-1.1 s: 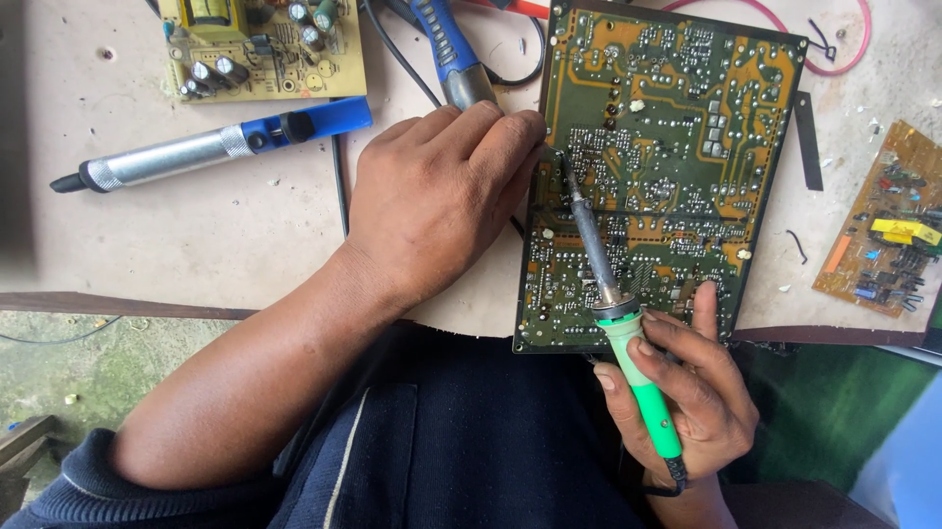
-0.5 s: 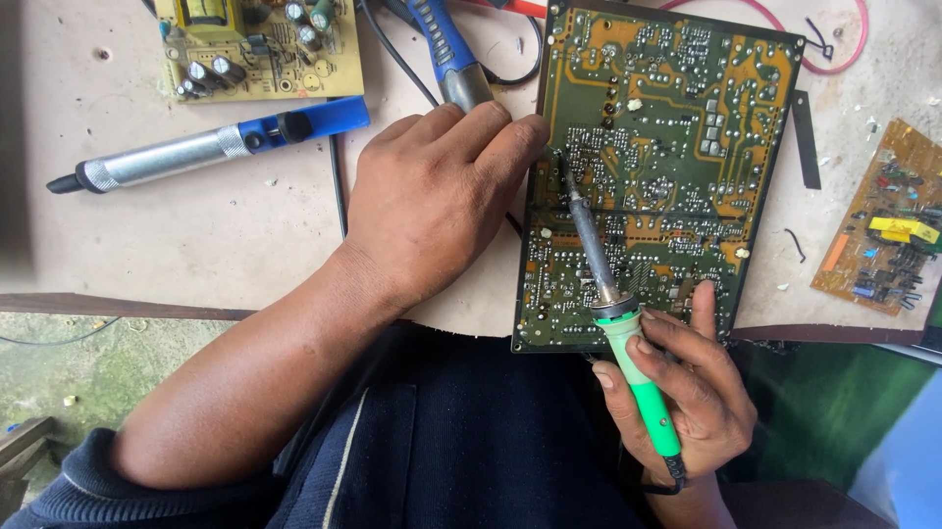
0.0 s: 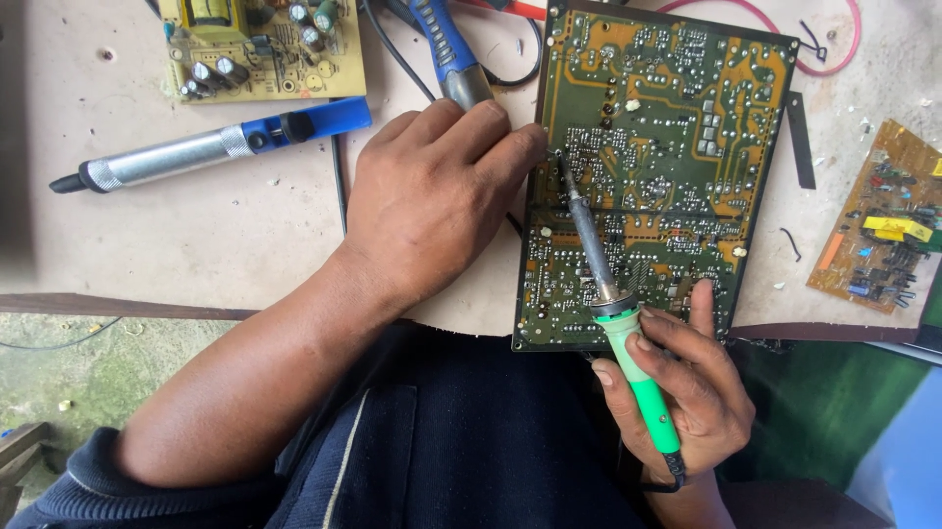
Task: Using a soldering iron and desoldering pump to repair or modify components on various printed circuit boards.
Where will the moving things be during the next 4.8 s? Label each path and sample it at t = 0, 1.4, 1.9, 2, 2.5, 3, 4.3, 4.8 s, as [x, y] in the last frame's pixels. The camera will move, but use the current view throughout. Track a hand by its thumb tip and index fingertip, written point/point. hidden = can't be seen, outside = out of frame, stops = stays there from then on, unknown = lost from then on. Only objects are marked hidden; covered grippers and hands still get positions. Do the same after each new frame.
green-handled soldering iron: [618, 319] [603, 320] [596, 319] [596, 318] [596, 317] [595, 327] stops
silver and blue desoldering pump: [218, 145] [218, 145] [218, 145] [218, 145] [218, 145] [218, 145] hidden [568, 88]
left hand: [521, 159]/[529, 146] [521, 225]/[516, 202] [526, 225]/[519, 205] [524, 224]/[521, 206] [521, 224]/[517, 205] [523, 238]/[524, 207] unknown
right hand: [603, 361]/[635, 344] [582, 368]/[615, 351] [574, 363]/[605, 351] [574, 364]/[605, 351] [574, 361]/[602, 350] [574, 371]/[603, 358] stops

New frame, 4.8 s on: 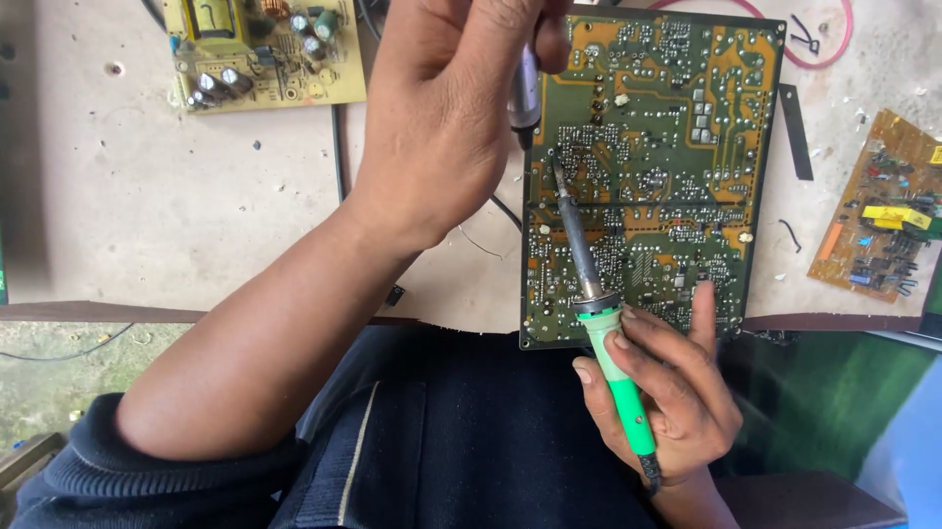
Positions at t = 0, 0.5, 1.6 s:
silver and blue desoldering pump: [523, 73] [548, 78] [575, 47]
left hand: outside/[546, 52] outside/[554, 28] [599, 34]/[613, 32]

